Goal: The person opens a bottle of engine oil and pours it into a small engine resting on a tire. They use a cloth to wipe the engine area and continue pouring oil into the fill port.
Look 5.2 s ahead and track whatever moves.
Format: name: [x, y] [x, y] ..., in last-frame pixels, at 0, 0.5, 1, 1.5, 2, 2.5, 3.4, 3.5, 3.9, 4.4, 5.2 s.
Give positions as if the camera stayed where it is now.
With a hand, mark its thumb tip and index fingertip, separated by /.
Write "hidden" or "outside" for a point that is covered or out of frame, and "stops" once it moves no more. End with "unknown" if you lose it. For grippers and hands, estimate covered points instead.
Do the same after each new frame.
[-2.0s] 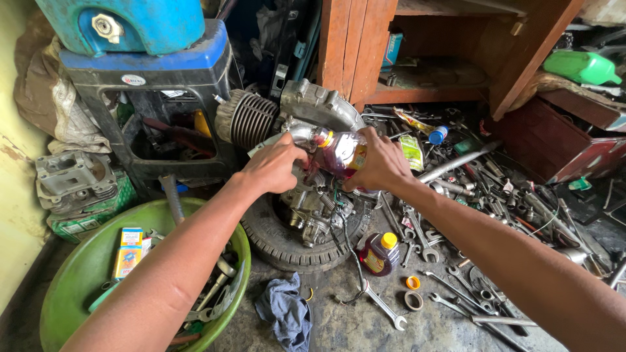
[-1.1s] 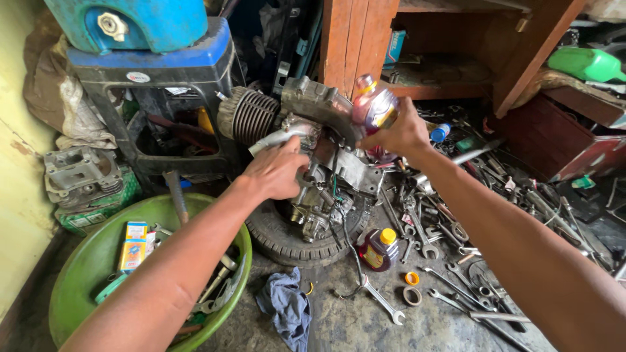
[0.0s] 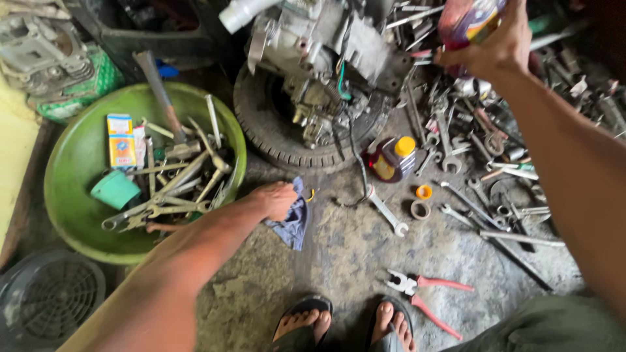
clear bottle of red oil, uncapped: [468, 23] [459, 16] outside outside outside outside outside outside outside outside outside
blue-grey cloth rag: [291, 217] [308, 118] [319, 84] [319, 34] [312, 70] [316, 79] [309, 69] [309, 73] [312, 67] [292, 104] [288, 128]
left hand: [278, 211]/[280, 204] [289, 108]/[287, 111] [291, 54]/[290, 50] [314, 52]/[321, 38] [307, 57]/[306, 40] [300, 48]/[296, 53] [292, 39]/[282, 39] [293, 27]/[282, 26] [301, 53]/[293, 45] [280, 79]/[279, 76] [302, 24]/[306, 10]
right hand: [441, 58]/[501, 5] [429, 61]/[487, 8] [448, 37]/outside [423, 35]/outside [442, 34]/outside [439, 32]/outside [440, 29]/outside [439, 31]/outside [431, 33]/outside [410, 27]/outside [365, 23]/outside

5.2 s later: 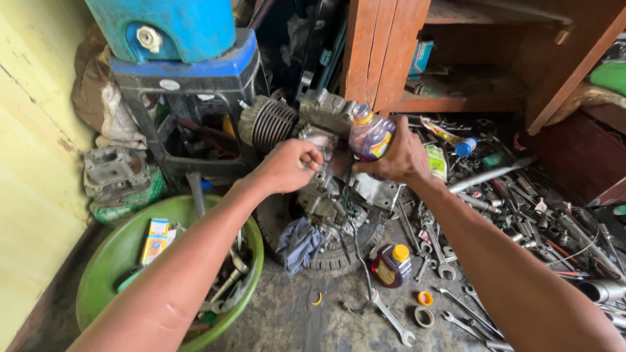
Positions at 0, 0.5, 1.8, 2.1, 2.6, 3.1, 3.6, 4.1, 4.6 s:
clear bottle of red oil, uncapped: [372, 136] [350, 159] [356, 169] [353, 167] stops
left hand: [314, 174]/[317, 165] [342, 164]/[321, 123] [308, 200]/[308, 168] [310, 199]/[310, 169] [310, 197]/[308, 169] [307, 197]/[308, 164] [307, 197]/[310, 164] [301, 194]/[307, 168] [298, 194]/[306, 170]
right hand: [357, 174]/[394, 124] [333, 198]/[361, 139] [356, 196]/[367, 158] stops

